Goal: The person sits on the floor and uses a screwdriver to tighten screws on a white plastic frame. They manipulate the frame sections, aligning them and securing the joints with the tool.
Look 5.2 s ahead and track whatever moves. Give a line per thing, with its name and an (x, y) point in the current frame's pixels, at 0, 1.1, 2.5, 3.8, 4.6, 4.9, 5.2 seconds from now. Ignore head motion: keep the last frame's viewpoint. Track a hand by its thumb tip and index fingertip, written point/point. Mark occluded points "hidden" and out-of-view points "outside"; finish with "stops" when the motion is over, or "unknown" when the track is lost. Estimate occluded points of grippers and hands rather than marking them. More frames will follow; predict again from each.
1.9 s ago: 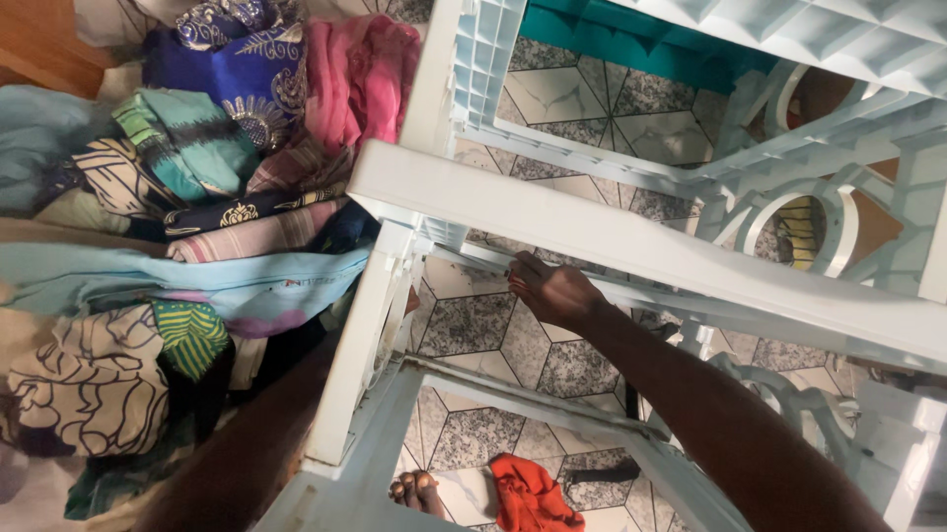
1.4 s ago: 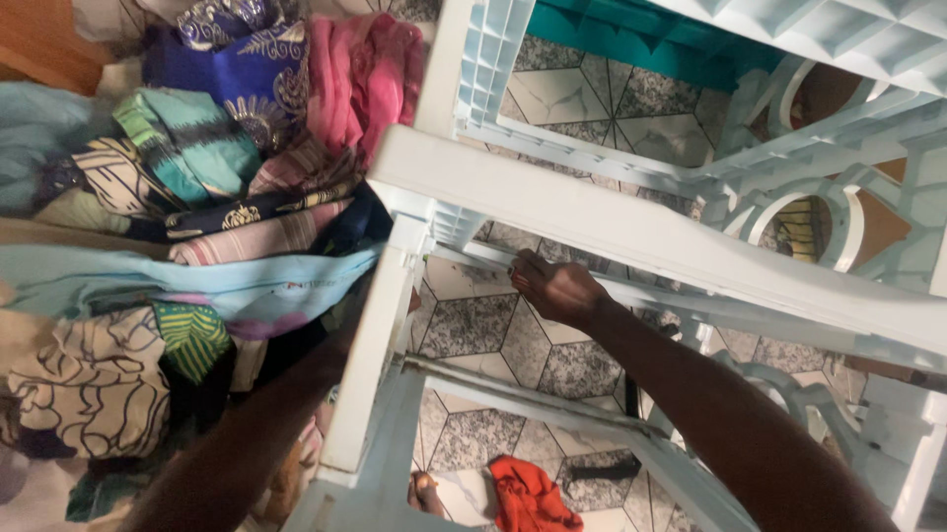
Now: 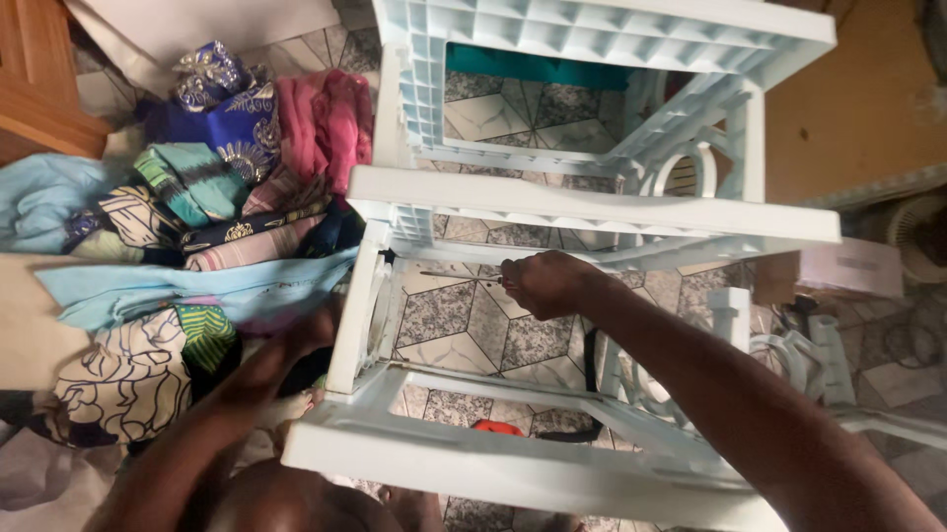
red-handled screwdriver: (491, 278) (759, 398) (855, 428) (799, 254) (867, 354) (888, 410) (850, 416)
white plastic rack with teal top: (570, 126) (570, 126) (570, 126) (565, 135) (537, 95) (554, 106) (554, 106)
white plastic shelf frame section: (511, 421) (521, 423) (639, 473) (648, 483) (648, 483) (634, 464) (616, 455)
left hand: (332, 313)/(343, 310) (360, 342)/(352, 348) (476, 390)/(463, 386) (441, 213)/(423, 178) (400, 173)/(373, 131) (428, 227)/(381, 145) (502, 408)/(468, 380)
right hand: (513, 293)/(517, 282) (726, 420)/(758, 406) (857, 463)/(892, 455) (790, 297)/(825, 264) (852, 398)/(878, 403) (859, 441)/(883, 446) (841, 452)/(854, 447)

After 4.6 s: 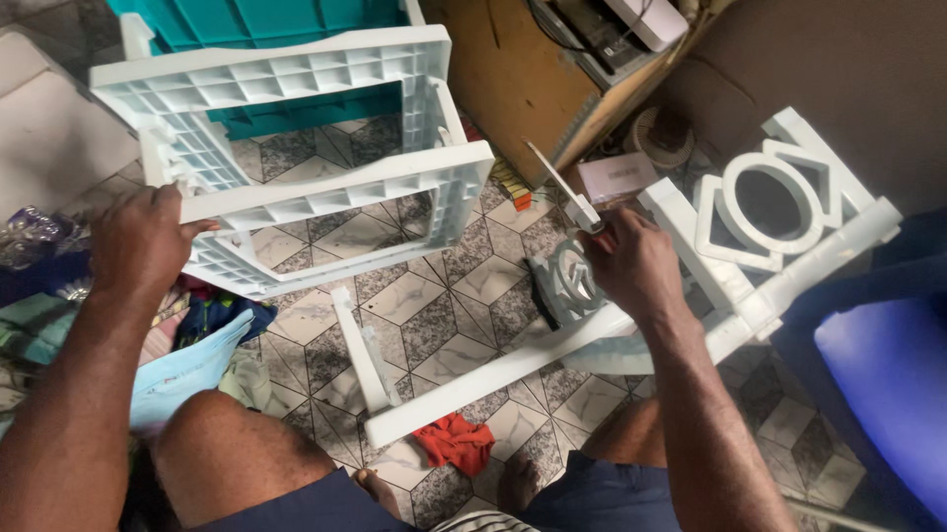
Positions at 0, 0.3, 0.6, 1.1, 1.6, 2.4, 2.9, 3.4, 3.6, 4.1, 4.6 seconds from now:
red-handled screwdriver: (577, 205) (630, 239) (624, 257) (622, 263) (632, 259) (638, 262) (637, 236) (637, 236) (636, 240) (645, 254) (647, 258)
white plastic shelf frame section: (496, 369) (502, 365) (497, 369) (493, 384) (480, 386) (459, 384) (457, 349) (452, 339) (447, 340) (450, 341) (462, 337)
left hand: (215, 228)/(172, 203) (246, 256)/(163, 206) (380, 373)/(353, 368) (372, 395)/(349, 381) (331, 417)/(308, 397) (304, 409)/(290, 393) (305, 365)/(306, 356) (307, 355)/(304, 341) (310, 358)/(303, 345) (310, 326)/(277, 305) (472, 362)/(442, 304)
right hand: (582, 238)/(600, 234) (624, 268)/(642, 265) (628, 283)/(637, 277) (621, 291)/(635, 285) (620, 287)/(637, 285) (620, 289)/(640, 294) (618, 259)/(635, 280) (616, 258)/(627, 276) (612, 261)/(624, 279) (617, 267)/(634, 286) (622, 269)/(636, 282)

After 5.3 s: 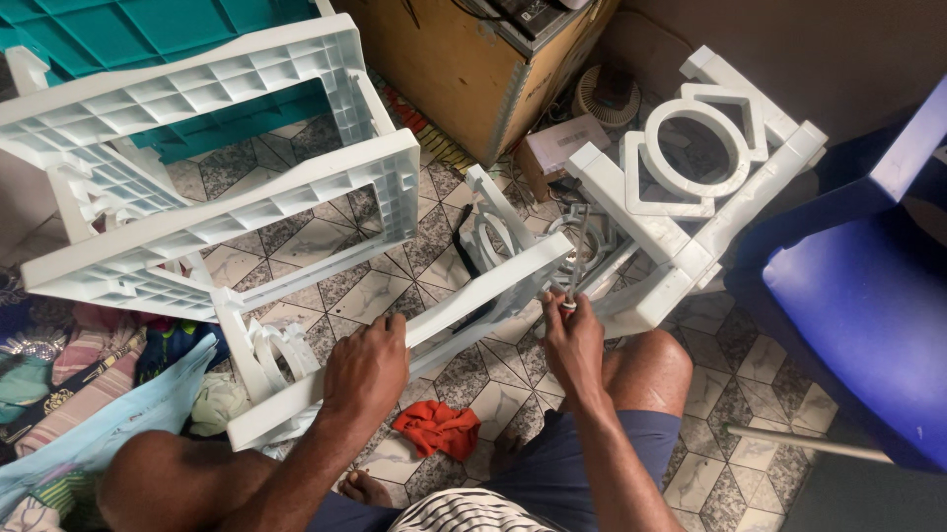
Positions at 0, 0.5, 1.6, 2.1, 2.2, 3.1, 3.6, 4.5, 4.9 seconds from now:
red-handled screwdriver: (570, 291) (562, 313) (551, 307) (605, 295) (633, 288) (737, 227) (718, 224) (668, 284) (678, 308)
white plastic shelf frame section: (414, 328) (411, 330) (325, 328) (326, 332) stops
white plastic base frame with ornamental sides: (684, 201) (684, 201) (684, 201) (684, 201) (684, 201) (688, 194) (663, 188) (616, 242) (626, 262)
left hand: (400, 344)/(390, 327) (392, 337)/(390, 329) (306, 339)/(299, 324) (341, 345)/(314, 297) (357, 340)/(328, 285) (660, 320)/(627, 271) (594, 294)/(596, 272) (544, 402)/(529, 331) (343, 342)/(306, 293)
right hand: (549, 297)/(554, 299) (540, 315)/(538, 324) (528, 313)/(527, 324) (579, 307)/(577, 315) (602, 300)/(600, 305) (699, 226)/(708, 245) (673, 225)/(681, 241) (626, 282)/(632, 288) (642, 295)/(647, 294)

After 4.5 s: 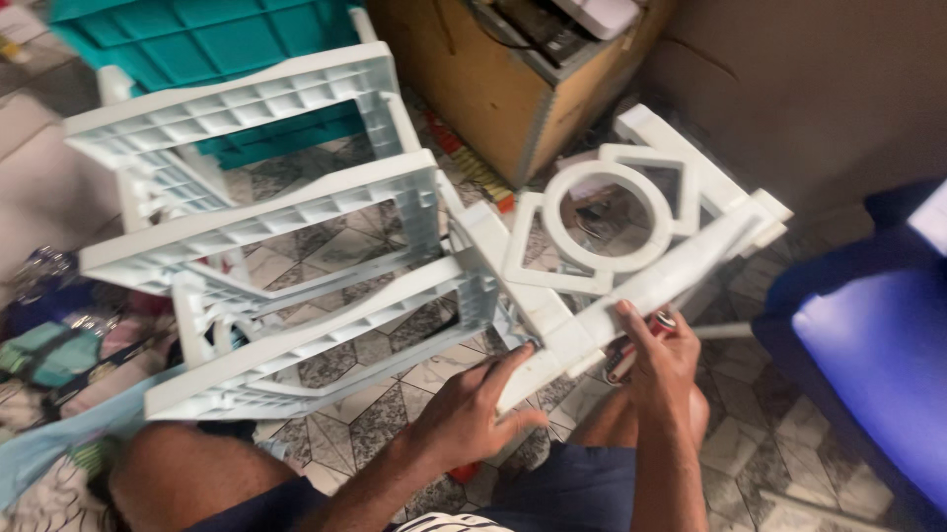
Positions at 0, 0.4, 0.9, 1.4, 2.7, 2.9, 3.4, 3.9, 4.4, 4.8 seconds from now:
red-handled screwdriver: (669, 313) (680, 339) (681, 346) (674, 348) (548, 326) (549, 333) (538, 320) (556, 334) (591, 319) (588, 320)
white plastic rack with teal top: (244, 148) (244, 148) (244, 148) (231, 107) (220, 94) stops
white plastic shelf frame section: (326, 337) (332, 336) (335, 307) (321, 252) (296, 245) stops
white plastic base frame with ornamental sides: (614, 266) (626, 288) (627, 291) (600, 306) (495, 296) (489, 304) (481, 302) (480, 305) (469, 309) (468, 309)
left hand: (530, 420)/(521, 348) (347, 343)/(318, 294) (331, 297)/(317, 295) (314, 233)/(292, 228) (399, 251)/(404, 227) (414, 259)/(408, 236) (499, 255)/(495, 225) (559, 291)/(544, 226) (539, 293)/(534, 229) (533, 288)/(529, 224)
right hand: (626, 307)/(632, 314) (643, 323)/(649, 322) (647, 323)/(649, 319) (634, 335)/(636, 348) (515, 323)/(516, 308) (513, 331)/(515, 315) (502, 323)/(504, 324) (562, 323)/(538, 327) (605, 304)/(579, 306) (603, 310)/(574, 308)

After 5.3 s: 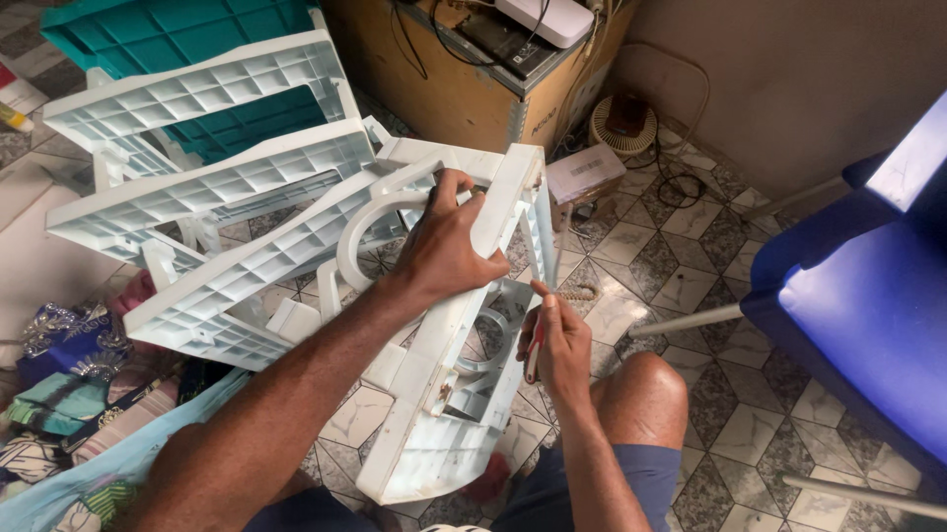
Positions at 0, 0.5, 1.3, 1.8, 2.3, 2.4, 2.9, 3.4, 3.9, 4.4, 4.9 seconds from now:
red-handled screwdriver: (539, 318) (509, 325) (467, 298) (462, 300) (488, 277) (491, 278) (510, 277) (540, 271) (557, 265) (553, 258) (552, 255)
white plastic base frame with ornamental sides: (444, 318) (426, 326) (414, 318) (409, 323) (395, 330) (396, 331) (403, 327) (417, 322) (438, 314) (444, 302) (451, 296)
left hand: (499, 256)/(482, 205) (471, 253)/(454, 182) (411, 222)/(410, 151) (376, 234)/(383, 156) (394, 257)/(396, 178) (399, 261)/(400, 183) (447, 290)/(449, 222) (489, 305)/(491, 242) (489, 324)/(483, 264) (445, 332)/(434, 290) (380, 385)/(340, 353)
right hand: (550, 300)/(535, 282) (512, 310)/(513, 270) (466, 280)/(464, 243) (463, 284)/(462, 246) (476, 259)/(456, 266) (478, 258)/(461, 269) (494, 253)/(488, 264) (532, 241)/(523, 253) (555, 241)/(549, 250) (552, 232)/(546, 229) (548, 221)/(544, 224)

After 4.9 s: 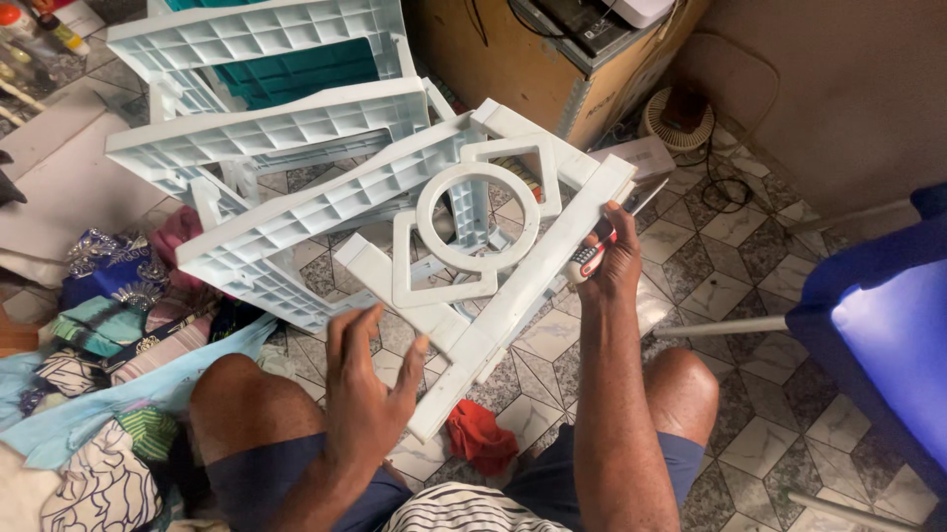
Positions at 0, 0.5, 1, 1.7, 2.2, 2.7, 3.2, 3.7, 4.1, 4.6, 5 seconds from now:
red-handled screwdriver: (607, 239) (625, 242) (683, 246) (735, 266) (760, 251) (760, 245) (759, 247) (734, 255) (727, 250) (728, 258) (716, 243)
white plastic base frame with ornamental sides: (496, 269) (510, 270) (542, 289) (570, 303) (574, 308) (580, 307) (579, 305) (568, 287) (552, 293) (535, 284) (521, 281)
left hand: (427, 348)/(390, 311) (465, 399)/(480, 371) (523, 411)/(525, 389) (612, 415)/(595, 371) (615, 476)/(612, 353) (559, 449)/(546, 365) (541, 438)/(540, 363) (518, 368)/(514, 324) (498, 289)/(494, 288) (439, 243)/(443, 246) (403, 232)/(411, 222)
right hand: (609, 203)/(602, 206) (626, 211)/(618, 210) (683, 228)/(669, 223) (741, 243)/(718, 230) (766, 227)/(750, 227) (764, 218)/(737, 210) (766, 221)/(745, 214) (750, 216)/(743, 218) (745, 204)/(732, 210) (706, 239)/(702, 240) (686, 227)/(697, 225)

